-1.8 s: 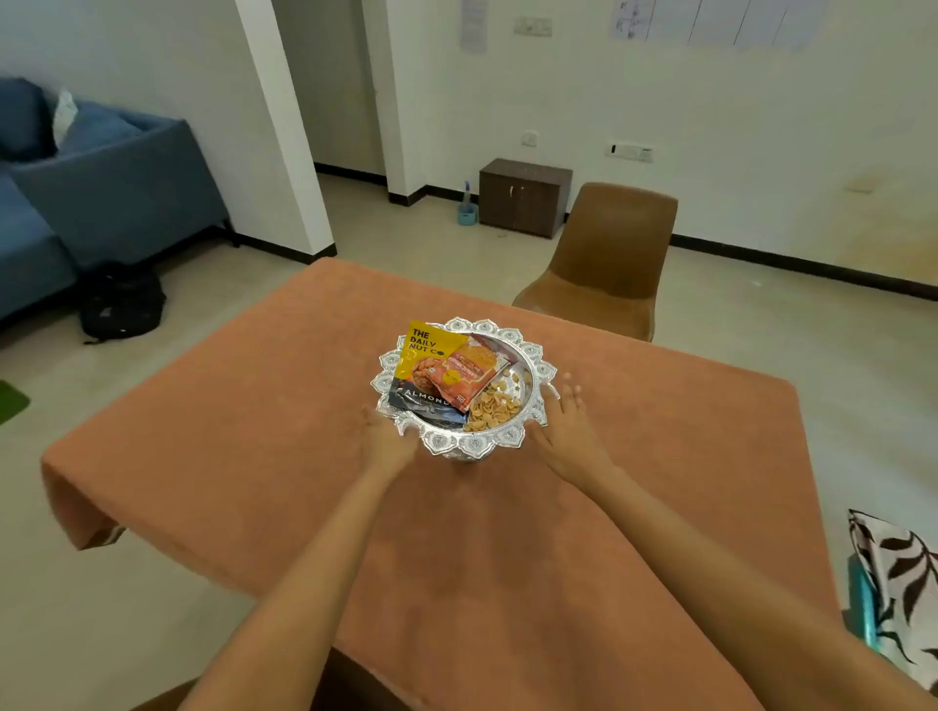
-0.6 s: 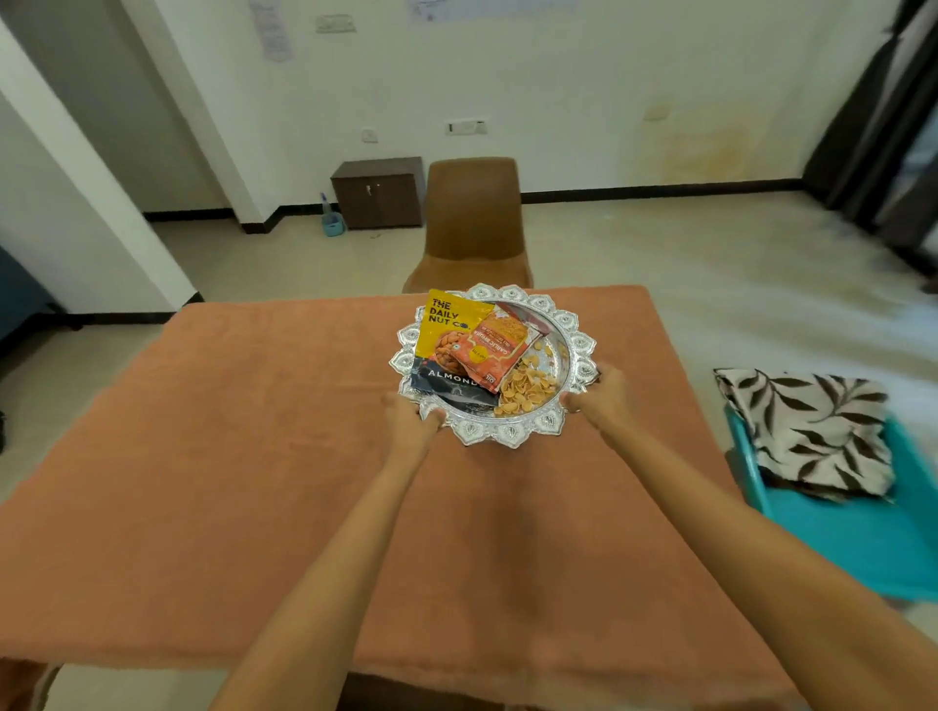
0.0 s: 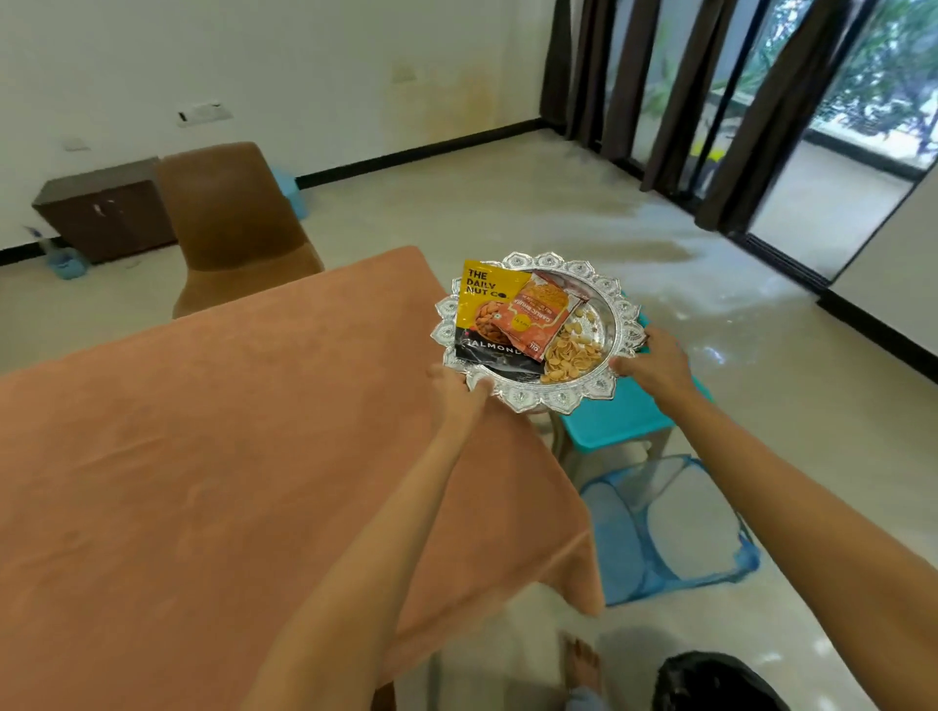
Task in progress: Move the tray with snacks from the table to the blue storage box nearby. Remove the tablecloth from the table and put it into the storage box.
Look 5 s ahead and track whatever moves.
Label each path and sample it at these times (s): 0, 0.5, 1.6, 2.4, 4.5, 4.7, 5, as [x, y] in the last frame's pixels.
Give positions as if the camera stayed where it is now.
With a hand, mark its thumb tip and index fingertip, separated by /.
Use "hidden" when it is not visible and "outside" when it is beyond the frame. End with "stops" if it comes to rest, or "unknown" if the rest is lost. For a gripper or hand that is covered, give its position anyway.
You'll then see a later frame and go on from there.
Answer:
silver tray with snacks: [538, 331] [616, 373] [599, 380] stops
orange tablecloth: [256, 469] [256, 469] [256, 469] [249, 504] [89, 589] [9, 594] [66, 576]
left hand: [493, 380]/[464, 385] [592, 392]/[566, 384] [503, 374]/[484, 360] [259, 548]/[261, 553] outside outside outside
right hand: [609, 365]/[622, 345] [687, 380]/[698, 359] [546, 386]/[556, 361] [325, 522]/[366, 466] outside outside [0, 324]/outside

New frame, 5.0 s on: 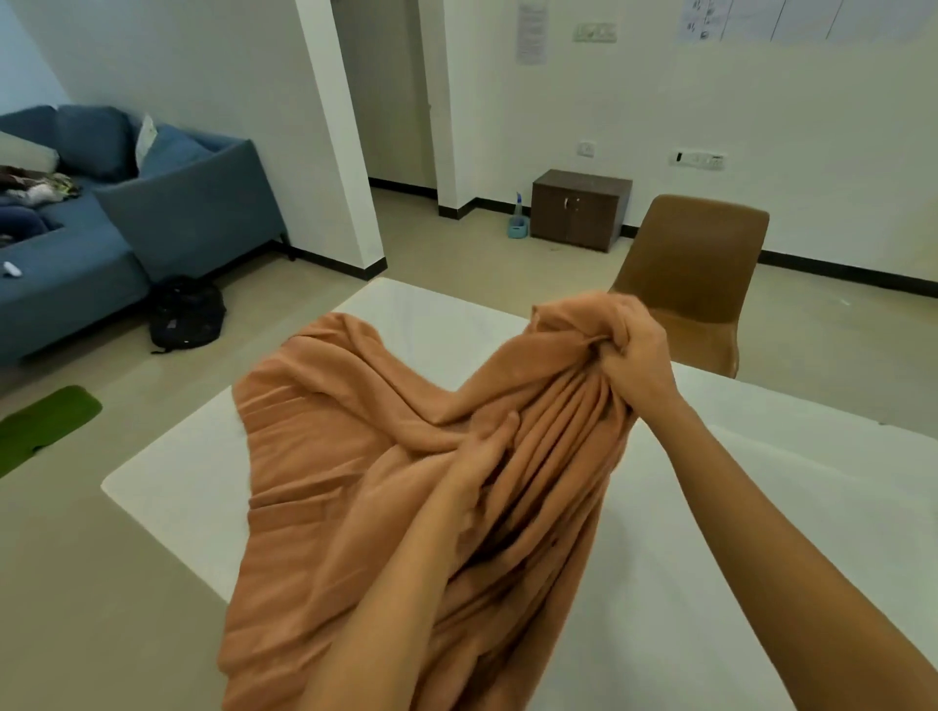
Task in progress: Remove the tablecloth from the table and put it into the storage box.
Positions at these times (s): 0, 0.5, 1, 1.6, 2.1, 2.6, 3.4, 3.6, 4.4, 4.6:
orange tablecloth: [440, 491] [449, 513] [522, 490] [540, 473] [545, 473] [568, 474] [631, 514] [663, 572] outside hidden
left hand: [505, 417]/[508, 420] [433, 519]/[376, 532] [540, 435]/[508, 459] [571, 456]/[563, 469] [464, 449]/[410, 433] [533, 469]/[526, 480] [652, 509]/[616, 477] [700, 565]/[661, 502] unknown
right hand: [610, 335]/[591, 305] [528, 564]/[538, 494] [501, 674]/[474, 619] [637, 498]/[628, 495] [647, 485]/[693, 477] [580, 470]/[661, 456] [647, 490]/[643, 490] [689, 541]/[680, 539] unknown

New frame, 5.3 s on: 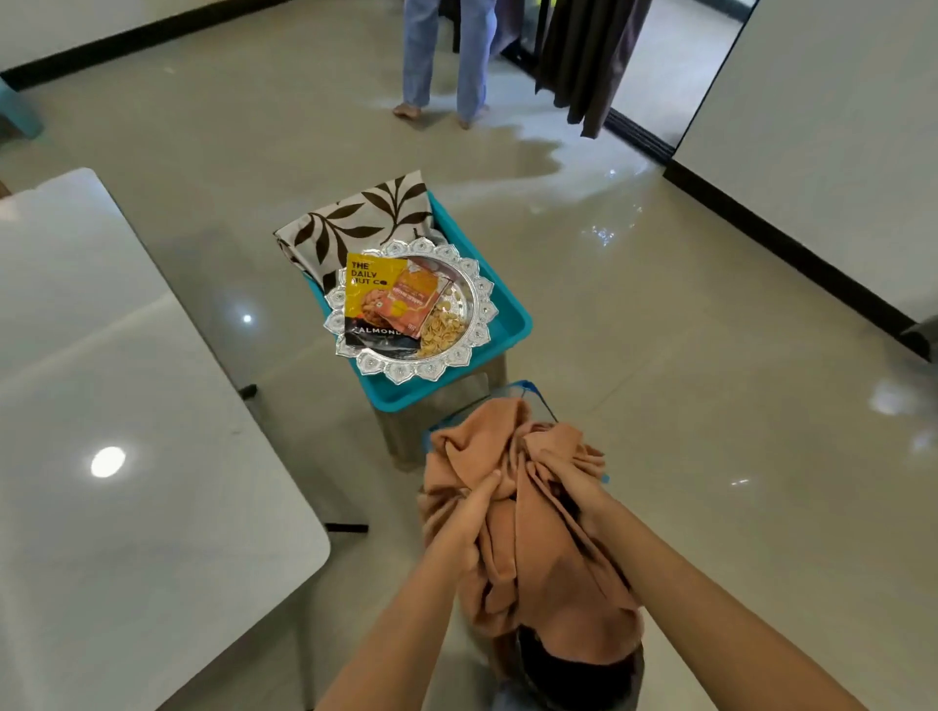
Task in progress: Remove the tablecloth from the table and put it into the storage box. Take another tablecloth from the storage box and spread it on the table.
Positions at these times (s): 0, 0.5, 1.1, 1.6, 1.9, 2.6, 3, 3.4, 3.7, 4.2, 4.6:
orange tablecloth: [528, 520] [507, 502] [507, 524] [515, 504] [510, 520] [502, 469] [496, 470] [503, 455] [504, 458] [490, 451] [490, 451]
left hand: [506, 467]/[504, 479] [480, 440]/[478, 453] [475, 482]/[414, 479] [480, 447]/[456, 456] [494, 512]/[458, 483] [501, 439]/[487, 432] [470, 478]/[444, 461] [506, 458]/[476, 447] [471, 481]/[448, 473] [358, 386]/[352, 381] [279, 291]/[276, 288]
right hand: [524, 449]/[526, 465] [510, 434]/[514, 428] [515, 517]/[495, 472] [551, 497]/[593, 464] [526, 531]/[579, 474] [540, 436]/[541, 438] [506, 512]/[507, 479] [522, 478]/[525, 452] [507, 485]/[508, 461] [404, 386]/[406, 364] [310, 265]/[322, 246]

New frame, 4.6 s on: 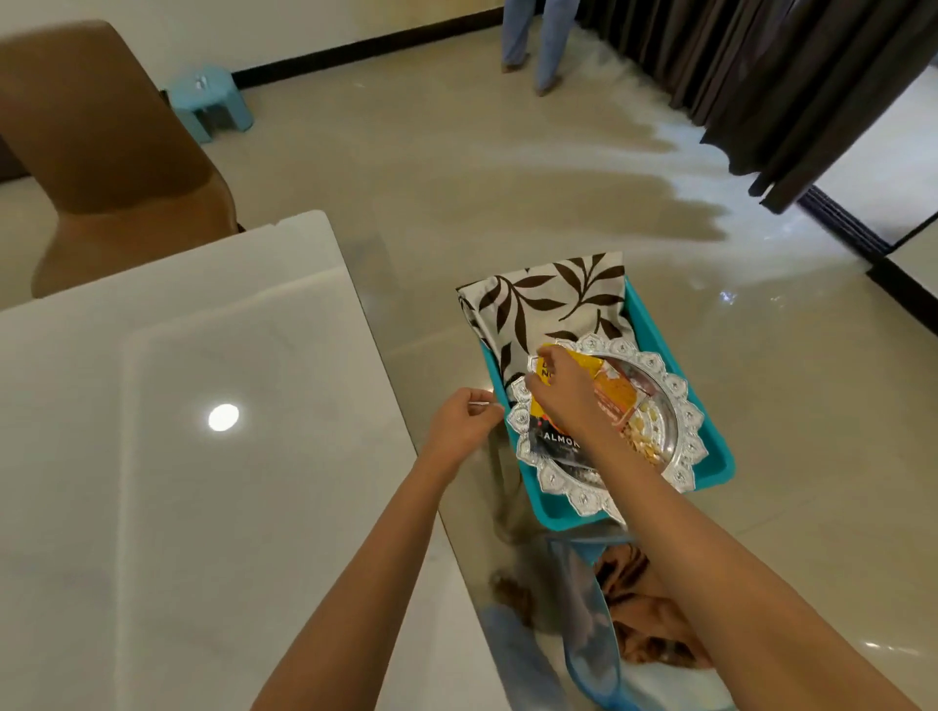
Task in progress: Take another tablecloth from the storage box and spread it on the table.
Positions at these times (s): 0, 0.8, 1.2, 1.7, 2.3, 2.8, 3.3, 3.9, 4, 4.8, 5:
brown and white leaf-patterned tablecloth: [545, 303] [552, 307] [537, 286] [397, 125] outside outside outside outside outside outside outside
left hand: [498, 403]/[492, 394] [462, 339]/[457, 336] [459, 335]/[447, 323] [344, 239]/[355, 244] outside unknown
right hand: [526, 371]/[538, 348] [493, 336]/[496, 335] [522, 211]/[514, 217] outside outside [1, 513]/outside outside outside/[46, 549] [45, 617]/[68, 538] [71, 542]/[77, 509] [86, 561]/[104, 474]

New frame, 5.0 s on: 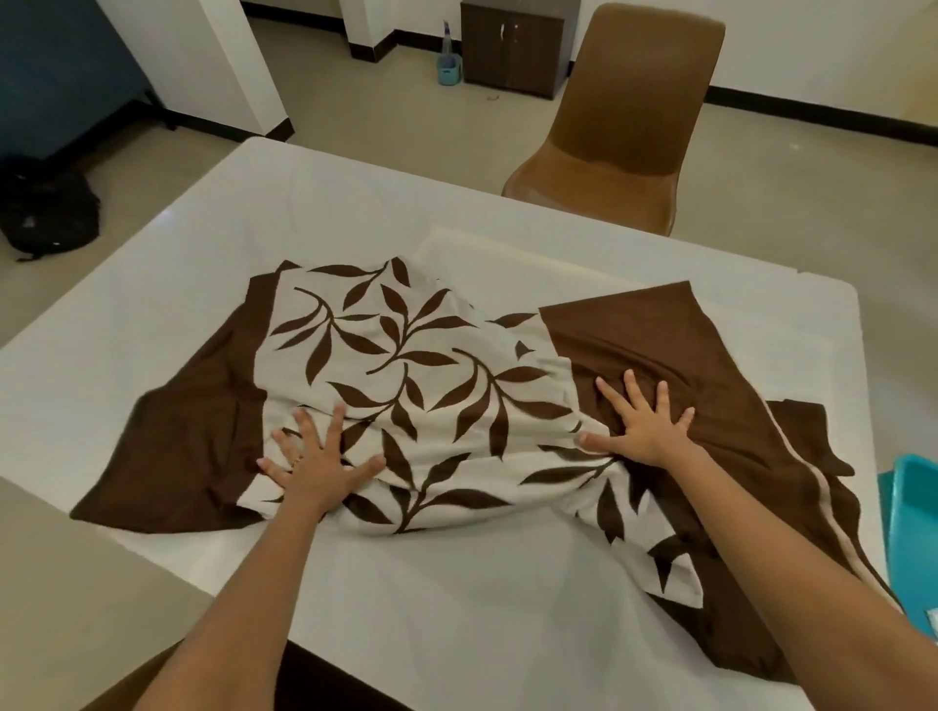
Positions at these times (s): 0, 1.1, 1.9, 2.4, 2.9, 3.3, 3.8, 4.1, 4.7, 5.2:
brown and white leaf-patterned tablecloth: [462, 410] [460, 417] [474, 435] [476, 399] [484, 364] [490, 359] [475, 369] [471, 365] [451, 366] [441, 372]
left hand: [378, 452]/[330, 404] [396, 423]/[325, 400] [475, 347]/[461, 355] [578, 255]/[559, 250] [437, 438]/[419, 463] [435, 394]/[428, 399] [550, 427]/[519, 428] [521, 440]/[524, 441] [475, 439]/[486, 443] [419, 436]/[427, 447]
right hand: [586, 438]/[608, 383] [666, 370]/[677, 355] [585, 444]/[599, 382] [640, 316]/[636, 294] [658, 440]/[703, 417] [599, 443]/[597, 413] [580, 442]/[559, 418] [567, 449]/[568, 451] [528, 446]/[534, 461] [603, 423]/[616, 413]

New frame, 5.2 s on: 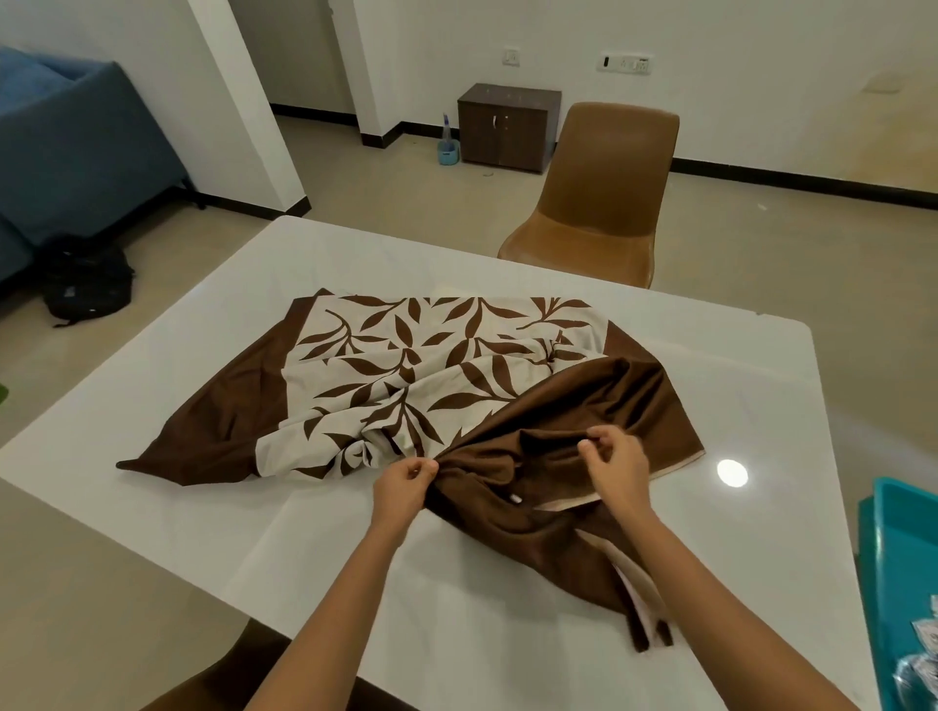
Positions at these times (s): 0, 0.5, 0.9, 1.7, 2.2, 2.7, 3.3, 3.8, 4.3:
brown and white leaf-patterned tablecloth: [447, 403] [431, 413] [456, 427] [473, 417] [548, 417] [535, 418] [569, 430] [578, 433] [592, 445]
left hand: [429, 459]/[437, 468] [427, 437]/[404, 409] [394, 434]/[341, 426] [461, 438]/[410, 413] [480, 439]/[478, 387] [444, 449]/[424, 411] [464, 473]/[438, 425] [434, 430]/[423, 406] [394, 507]/[399, 522]
right hand: [588, 443]/[599, 435] [622, 471]/[633, 476] [779, 526]/[802, 528] [525, 399]/[533, 375] [631, 403]/[687, 419] [568, 372]/[603, 349] [680, 416]/[726, 407] [618, 410]/[675, 392] [447, 500]/[468, 470]

